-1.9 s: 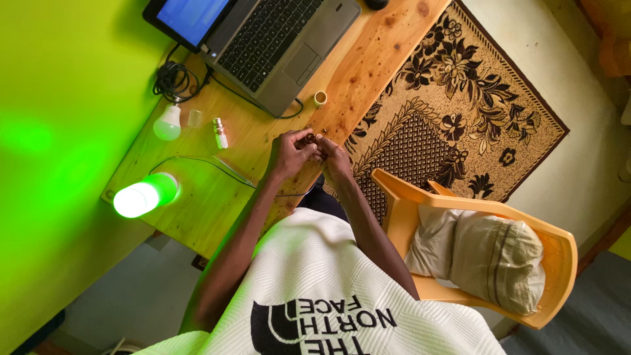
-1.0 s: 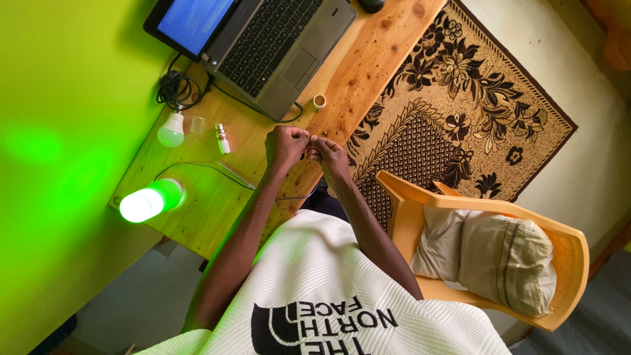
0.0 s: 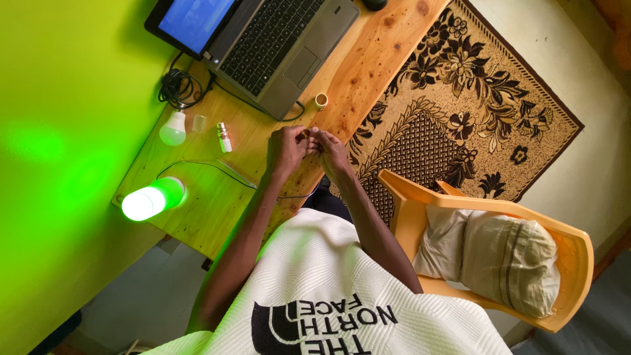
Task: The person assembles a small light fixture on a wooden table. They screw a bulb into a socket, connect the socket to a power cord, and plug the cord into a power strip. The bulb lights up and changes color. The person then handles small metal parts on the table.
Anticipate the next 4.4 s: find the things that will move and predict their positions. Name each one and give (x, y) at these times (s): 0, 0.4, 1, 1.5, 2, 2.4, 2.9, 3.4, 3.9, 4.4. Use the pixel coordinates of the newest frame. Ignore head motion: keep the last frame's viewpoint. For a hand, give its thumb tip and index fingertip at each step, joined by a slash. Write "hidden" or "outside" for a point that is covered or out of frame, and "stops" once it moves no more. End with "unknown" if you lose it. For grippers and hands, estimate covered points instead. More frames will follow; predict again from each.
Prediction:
small dark socket insert with brass terminals: (309, 134) (331, 129) (340, 129) (342, 130) (331, 132) (322, 135) (314, 133) (310, 135) stops
left hand: (310, 139)/(309, 134) (294, 134)/(293, 133) (298, 141)/(302, 142) (283, 132)/(282, 132) (292, 141)/(295, 136) (315, 140)/(316, 137) (312, 137)/(311, 134) (310, 137)/(309, 132) (309, 136)/(308, 132) (307, 135)/(305, 123)
right hand: (318, 133)/(311, 134) (341, 128)/(337, 125) (350, 131)/(348, 129) (353, 132)/(351, 129) (346, 135)/(339, 130) (336, 136)/(328, 130) (322, 135)/(318, 133) (316, 136)/(306, 131) stops

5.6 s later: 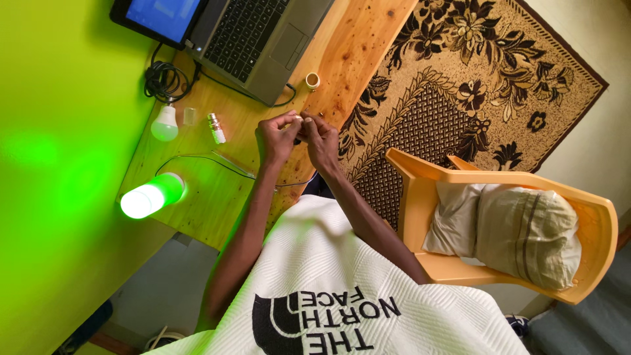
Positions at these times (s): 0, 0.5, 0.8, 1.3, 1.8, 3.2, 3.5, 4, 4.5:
small dark socket insert with brass terminals: (301, 117) (295, 114) (289, 111) (294, 116) (296, 118) (291, 113) (298, 106) (307, 105) (300, 104)
left hand: (299, 119)/(299, 115) (288, 115)/(295, 113) (280, 111)/(288, 111) (288, 112)/(295, 118) (293, 115)/(296, 115) (284, 111)/(294, 112) (298, 114)/(298, 106) (306, 117)/(307, 105) (306, 115)/(302, 109)
right hand: (309, 120)/(302, 114) (305, 117)/(303, 111) (311, 115)/(309, 111) (302, 119)/(301, 113) (302, 117)/(301, 113) (295, 117)/(293, 110) (308, 107)/(301, 106) (317, 100)/(307, 105) (311, 105)/(304, 106)

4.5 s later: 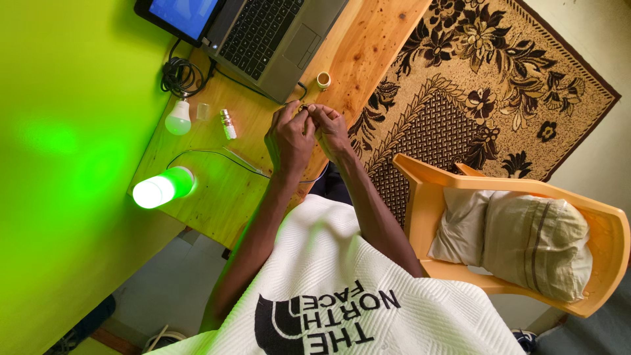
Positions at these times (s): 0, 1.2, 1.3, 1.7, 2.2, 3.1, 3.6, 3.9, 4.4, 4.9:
left hand: (310, 116)/(306, 110) (305, 117)/(303, 108) (305, 116)/(303, 109) (305, 118)/(303, 112) (306, 120)/(305, 110) (304, 126)/(299, 120) stops

